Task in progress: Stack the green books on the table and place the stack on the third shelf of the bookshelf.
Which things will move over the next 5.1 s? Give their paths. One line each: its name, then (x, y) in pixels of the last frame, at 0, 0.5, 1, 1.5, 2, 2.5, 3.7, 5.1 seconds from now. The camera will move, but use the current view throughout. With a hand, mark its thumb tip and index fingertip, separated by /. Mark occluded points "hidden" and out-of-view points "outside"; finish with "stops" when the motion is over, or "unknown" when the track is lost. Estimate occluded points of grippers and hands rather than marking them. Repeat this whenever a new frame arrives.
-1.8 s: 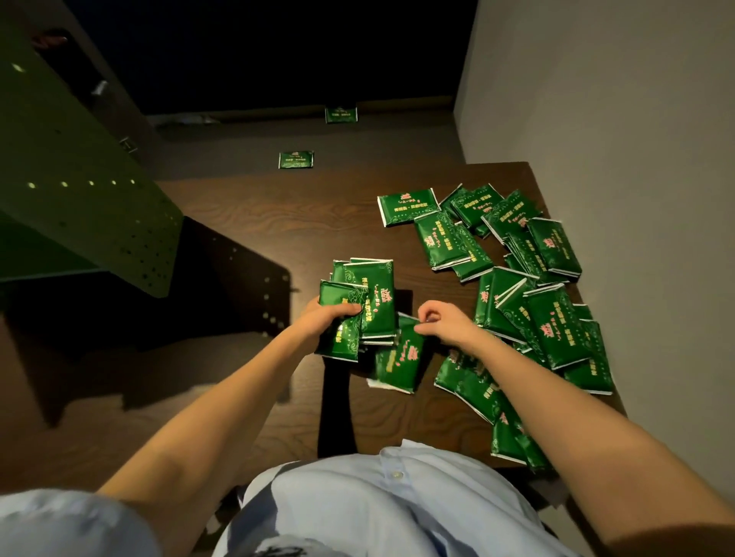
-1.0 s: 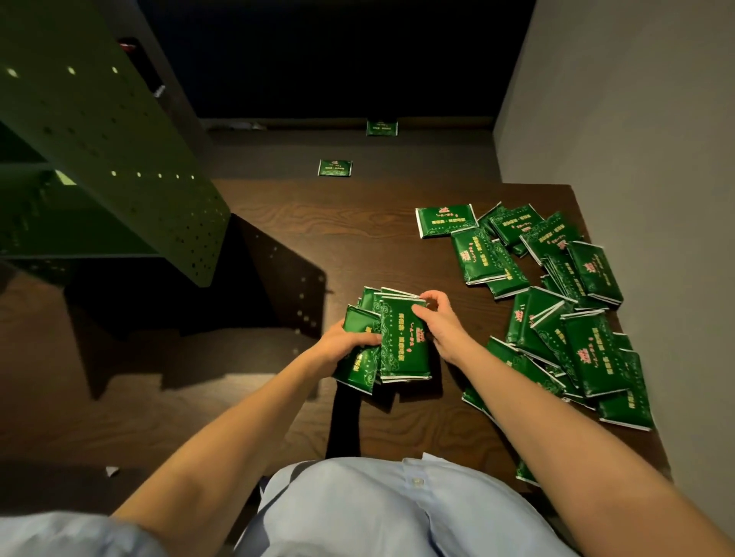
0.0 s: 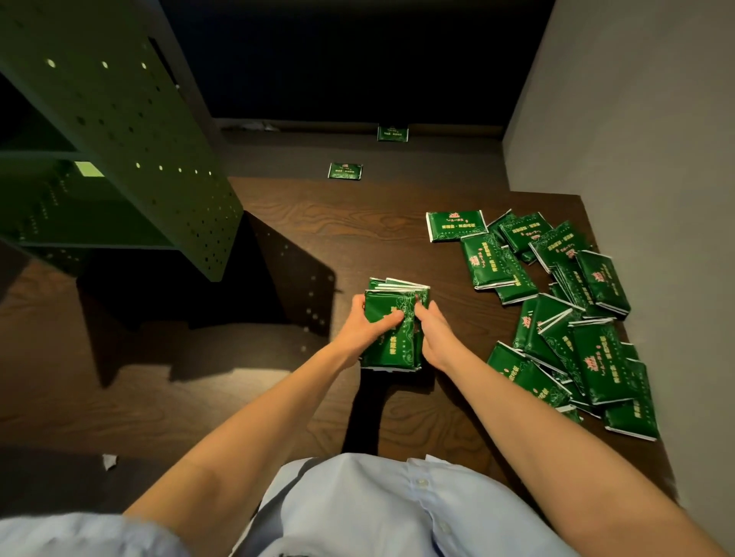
stack of green booklets: (394, 327) (384, 314) (386, 299) (380, 320) (386, 308) (372, 317) (57, 236) (36, 86)
left hand: (401, 317)/(380, 302) (402, 345)/(367, 287) (388, 324)/(375, 284) (375, 352)/(375, 281) (388, 344)/(375, 294) (376, 357)/(365, 306) (22, 233)/(29, 234) outside/(9, 109)
right hand: (410, 299)/(418, 300) (390, 286)/(386, 284) (393, 291)/(411, 266) (377, 344)/(388, 283) (368, 349)/(398, 286) (364, 352)/(369, 302) (14, 247)/(28, 250) outside/(51, 132)

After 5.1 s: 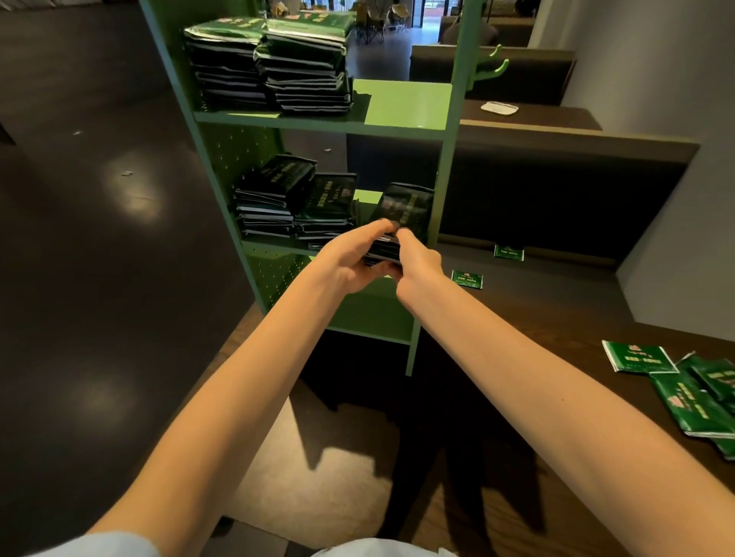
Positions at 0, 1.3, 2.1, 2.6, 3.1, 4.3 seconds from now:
stack of green booklets: (401, 218) (396, 232) stops
stack of green booklets: (702, 394) (702, 394) (701, 388) (685, 397) (700, 413) (674, 440)
left hand: (399, 227)/(400, 236) (473, 322)/(475, 318) (650, 361)/(626, 353) (650, 360)/(618, 351) (712, 398)/(679, 387) (658, 400)/(645, 399)
right hand: (390, 234)/(404, 251) (529, 321)/(527, 317) outside (700, 381)/(726, 375) (718, 407)/(706, 387) (675, 444)/(681, 399)

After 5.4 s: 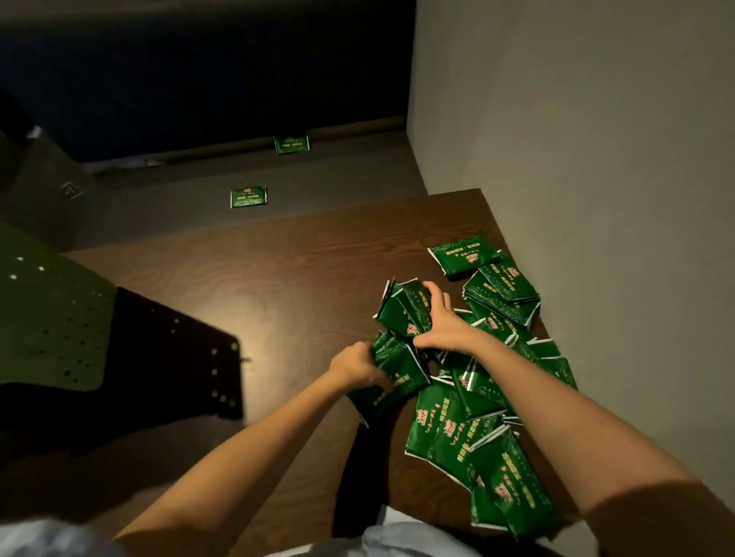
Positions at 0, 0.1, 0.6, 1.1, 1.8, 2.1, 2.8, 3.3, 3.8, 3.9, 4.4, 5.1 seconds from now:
stack of green booklets: (396, 350) (382, 355) (367, 400) (351, 408) (263, 428) (206, 436) (84, 489) (57, 487) (38, 487) (21, 490) (32, 492) (56, 504)
left hand: (391, 388)/(376, 362) (375, 380)/(365, 365) (336, 354)/(385, 391) (346, 413)/(353, 414) (263, 436)/(268, 437) (214, 447)/(216, 437) (20, 505)/(81, 477) (37, 517)/(44, 475) outside/(18, 476) outside/(4, 477) (35, 543)/(36, 474) (59, 537)/(31, 453)
right hand: (414, 344)/(420, 283) (418, 362)/(410, 297) (401, 421)/(346, 359) (474, 461)/(421, 393) (410, 406)/(395, 409) (330, 383)/(319, 389) (125, 446)/(121, 439) (42, 526)/(83, 460) (39, 541)/(72, 443) (38, 546)/(52, 435) (25, 478)/(65, 438) (65, 535)/(43, 453)

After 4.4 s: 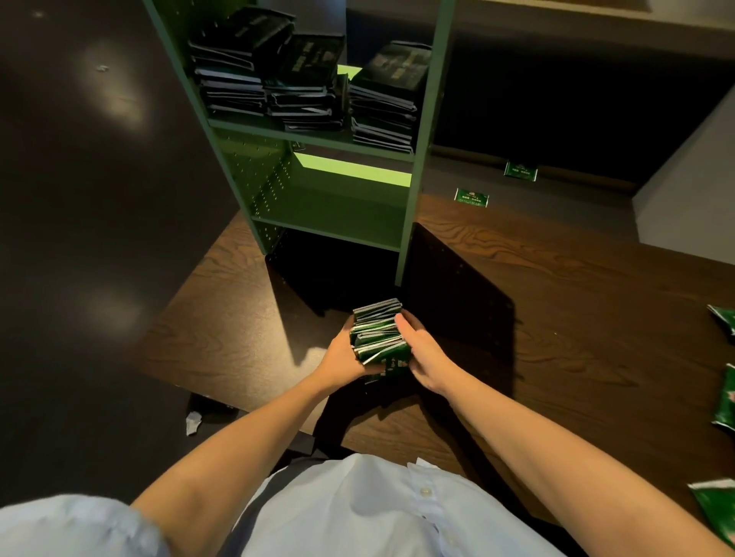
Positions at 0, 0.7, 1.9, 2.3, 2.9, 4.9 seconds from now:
stack of green booklets: (380, 334) (374, 353) (359, 336) (358, 336) (357, 336) (289, 191)
left hand: (393, 369)/(376, 325) (368, 377)/(367, 309) (359, 382)/(327, 315) (364, 382)/(332, 313) (367, 379)/(338, 321) (274, 165)/(283, 172)
right hand: (391, 321)/(397, 309) (375, 378)/(379, 313) (365, 382)/(376, 297) (358, 384)/(373, 304) (358, 383)/(367, 312) (292, 170)/(292, 178)

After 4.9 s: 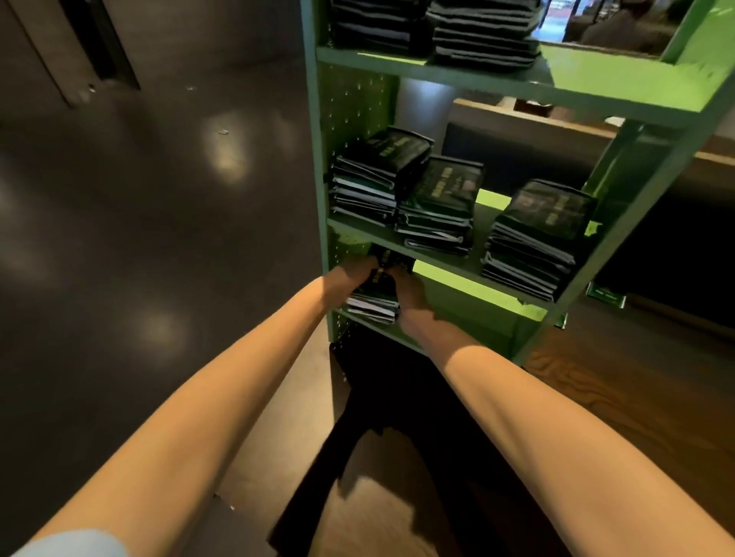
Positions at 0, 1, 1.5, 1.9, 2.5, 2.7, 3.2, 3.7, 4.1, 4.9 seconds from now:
stack of green booklets: (378, 289) (362, 276) stops
left hand: (371, 263)/(379, 272) (426, 312)/(419, 280) (609, 453)/(587, 450) outside outside outside outside outside outside outside
right hand: (388, 271)/(383, 277) (427, 347)/(424, 339) (653, 505)/(633, 496) outside outside outside outside outside outside outside

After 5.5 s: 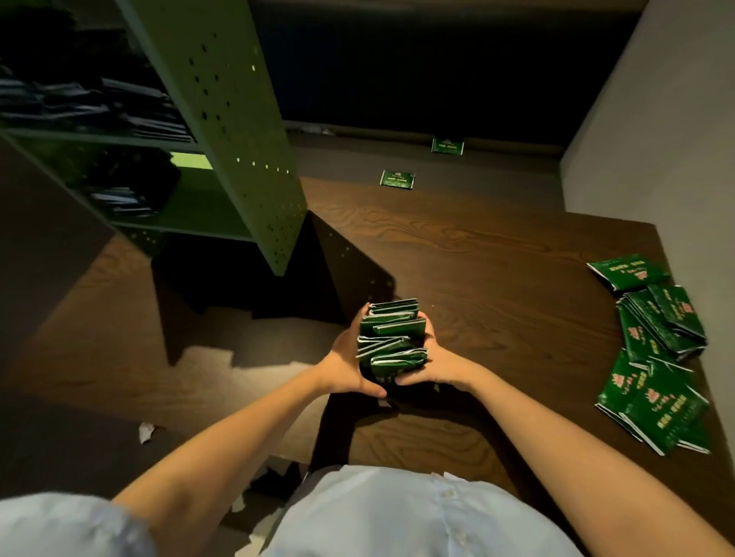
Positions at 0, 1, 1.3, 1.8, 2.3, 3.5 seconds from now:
stack of green booklets: (392, 339) (401, 344) (400, 339) (408, 312) (372, 324) (383, 325)
left hand: (389, 396)/(367, 314) (393, 373)/(403, 304) (397, 366)/(399, 306) (405, 349)/(391, 295) (388, 372)/(353, 308) (374, 369)/(369, 316)
right hand: (397, 386)/(418, 308) (391, 371)/(391, 297) (396, 363)/(401, 293) unknown

